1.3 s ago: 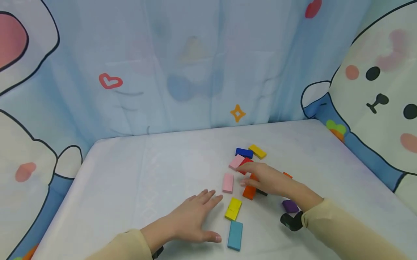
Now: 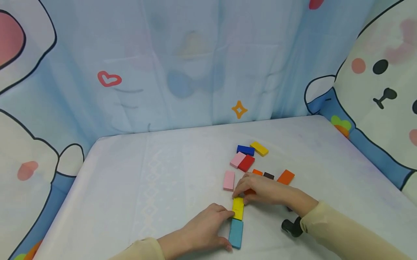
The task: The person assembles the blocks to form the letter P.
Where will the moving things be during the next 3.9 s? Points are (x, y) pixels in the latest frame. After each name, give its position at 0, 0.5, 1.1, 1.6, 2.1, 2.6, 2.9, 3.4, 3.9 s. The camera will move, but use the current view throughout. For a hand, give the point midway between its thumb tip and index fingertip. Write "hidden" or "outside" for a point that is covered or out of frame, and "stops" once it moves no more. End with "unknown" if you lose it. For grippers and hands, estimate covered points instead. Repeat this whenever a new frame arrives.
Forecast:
light blue block: (236, 234) (237, 234) (237, 235) (235, 236) (221, 238) (199, 237) (183, 236) (160, 239) (142, 241)
yellow block: (238, 209) (240, 210) (240, 211) (239, 212) (224, 214) (202, 213) (186, 212) (164, 214) (146, 216)
left hand: (245, 228) (246, 228) (246, 229) (244, 230) (231, 232) (209, 230) (193, 229) (172, 230) (155, 232)
right hand: (248, 197) (250, 199) (250, 199) (249, 201) (234, 202) (213, 201) (197, 200) (176, 201) (160, 203)

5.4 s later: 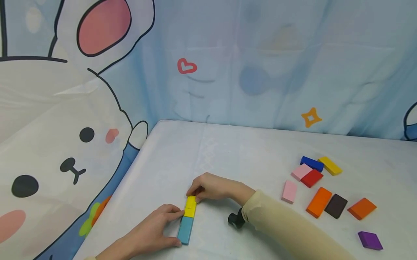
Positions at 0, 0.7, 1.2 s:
left hand: (197, 224) (198, 219) (203, 215)
right hand: (204, 196) (208, 191) (258, 182)

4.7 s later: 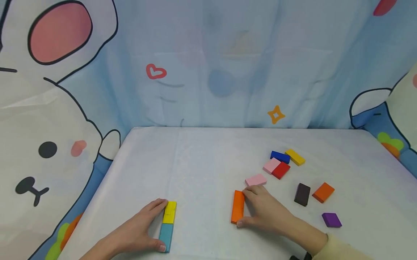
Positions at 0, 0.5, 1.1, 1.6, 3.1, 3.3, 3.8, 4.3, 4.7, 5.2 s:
long orange block: (238, 207) (212, 198) (200, 192) (193, 190) (173, 188) stops
right hand: (250, 207) (225, 197) (213, 190) (206, 187) (188, 183) stops

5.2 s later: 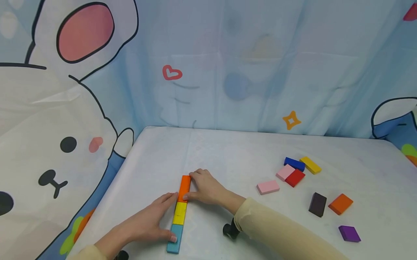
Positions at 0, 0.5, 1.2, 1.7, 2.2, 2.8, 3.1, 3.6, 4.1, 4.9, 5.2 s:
red block: (295, 178) (295, 178) (295, 178) (295, 178) (295, 177) (295, 181) (295, 190) (283, 204) (259, 207) (227, 194) (220, 186)
left hand: (193, 212) (194, 194) stops
right hand: (198, 184) (205, 184) (251, 180) (303, 174) (308, 178) (309, 182) (307, 191) (295, 205) (271, 208) (240, 193) (233, 185)

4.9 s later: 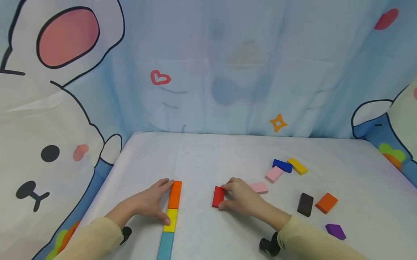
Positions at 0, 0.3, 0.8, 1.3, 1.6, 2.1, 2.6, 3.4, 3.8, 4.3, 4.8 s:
red block: (218, 197) (211, 190) (206, 185) (203, 182) (195, 176) (185, 173) (180, 172) stops
right hand: (231, 196) (224, 188) (220, 182) (217, 178) (209, 174) (199, 170) (194, 170) stops

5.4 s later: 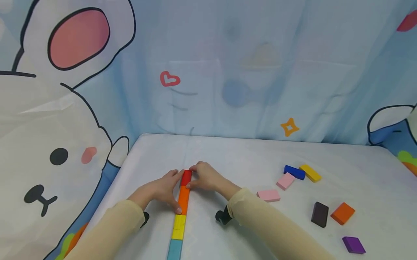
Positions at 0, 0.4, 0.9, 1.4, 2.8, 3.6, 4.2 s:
right hand: (201, 177) (201, 177) (208, 174) (264, 163) (321, 173) (324, 175) (321, 168)

